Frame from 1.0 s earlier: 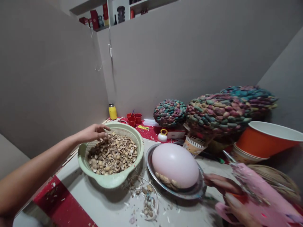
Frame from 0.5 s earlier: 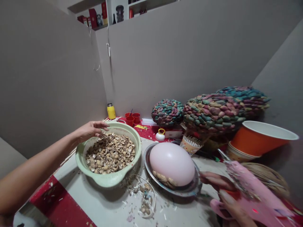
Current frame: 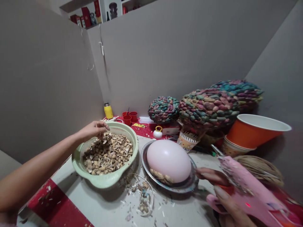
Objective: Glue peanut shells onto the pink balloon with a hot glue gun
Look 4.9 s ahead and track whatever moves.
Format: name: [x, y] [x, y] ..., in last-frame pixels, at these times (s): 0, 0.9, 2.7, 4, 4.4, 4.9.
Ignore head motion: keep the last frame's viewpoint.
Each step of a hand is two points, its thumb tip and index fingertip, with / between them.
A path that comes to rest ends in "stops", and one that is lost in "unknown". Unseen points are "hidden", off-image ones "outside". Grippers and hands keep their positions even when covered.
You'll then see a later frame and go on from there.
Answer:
pink hot glue gun: [249, 188] [243, 188] [249, 192] [263, 190] [248, 189] [244, 186]
peanut shell: hidden hidden [125, 137] [212, 186] [211, 187] [206, 186]
left hand: [108, 132]/[108, 130] [119, 156]/[127, 139] [126, 140]/[129, 133] [213, 182]/[203, 178] [219, 198]/[205, 187] [213, 195]/[198, 183]
right hand: [206, 190]/[202, 178] [208, 188]/[200, 175] [210, 187]/[201, 181] [227, 190]/[212, 191] [218, 191]/[201, 184] [212, 185]/[202, 186]

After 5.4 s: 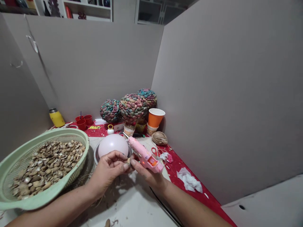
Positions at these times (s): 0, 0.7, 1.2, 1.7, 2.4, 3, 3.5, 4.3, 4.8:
pink hot glue gun: [143, 154] [155, 145] [152, 157] [143, 152] [133, 145] [130, 137] [137, 139] [148, 179] [144, 187]
peanut shell: [128, 161] [131, 200] [118, 165] [106, 152] [101, 148] [100, 145] [104, 162] [113, 160] [112, 162]
left hand: [130, 165]/[126, 161] [129, 204]/[132, 197] [118, 170]/[114, 164] [107, 156]/[102, 151] [105, 149]/[100, 146] [102, 146]/[97, 143] [104, 166]/[97, 158] [111, 161]/[107, 156] [112, 163]/[107, 156]
right hand: [131, 160]/[133, 166] [144, 147]/[144, 153] [139, 162]/[142, 167] unknown

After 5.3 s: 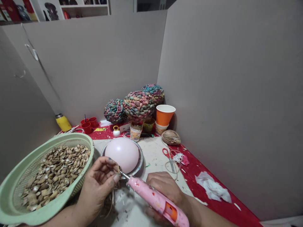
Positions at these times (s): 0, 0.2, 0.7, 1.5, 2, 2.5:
left hand: [120, 173]/[113, 166] [121, 174]/[114, 166] [121, 175]/[114, 167] [117, 172]/[110, 162] [115, 170]/[109, 161] [115, 169]/[108, 160]
right hand: [144, 214]/[153, 204] [144, 214]/[154, 204] [143, 208]/[154, 201] stops

